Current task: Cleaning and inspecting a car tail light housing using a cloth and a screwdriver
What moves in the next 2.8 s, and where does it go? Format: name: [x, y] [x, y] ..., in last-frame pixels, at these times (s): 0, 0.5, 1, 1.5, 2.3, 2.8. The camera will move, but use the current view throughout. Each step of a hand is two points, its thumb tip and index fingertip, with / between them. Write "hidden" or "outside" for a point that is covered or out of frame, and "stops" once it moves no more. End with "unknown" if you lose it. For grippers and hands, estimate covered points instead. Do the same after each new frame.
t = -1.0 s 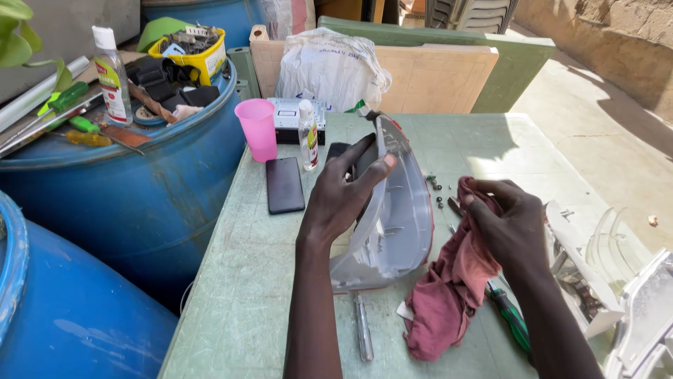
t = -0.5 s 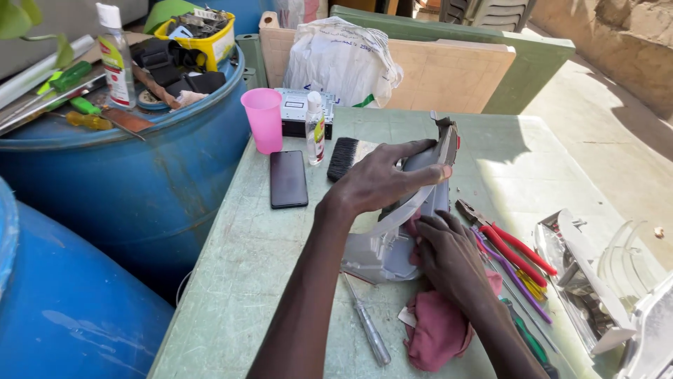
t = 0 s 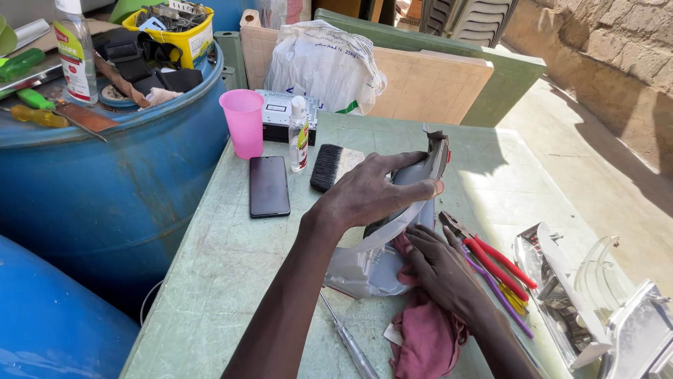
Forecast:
gray car tail light housing: [387, 232] [391, 236] [403, 238] [400, 236] [445, 168] [412, 154]
dusty pink cloth: [427, 326] [424, 329] [426, 316] [429, 318] [444, 315] [437, 316]
left hand: [457, 187]/[435, 149] [441, 189]/[442, 166] [459, 195]/[436, 155] [450, 191]/[441, 158] [433, 74]/[432, 90] [327, 93]/[346, 75]
right hand: [403, 243]/[396, 236] [419, 250]/[414, 241] [425, 229]/[425, 211] [415, 276]/[412, 247] [404, 321]/[401, 305] [406, 327]/[400, 308]

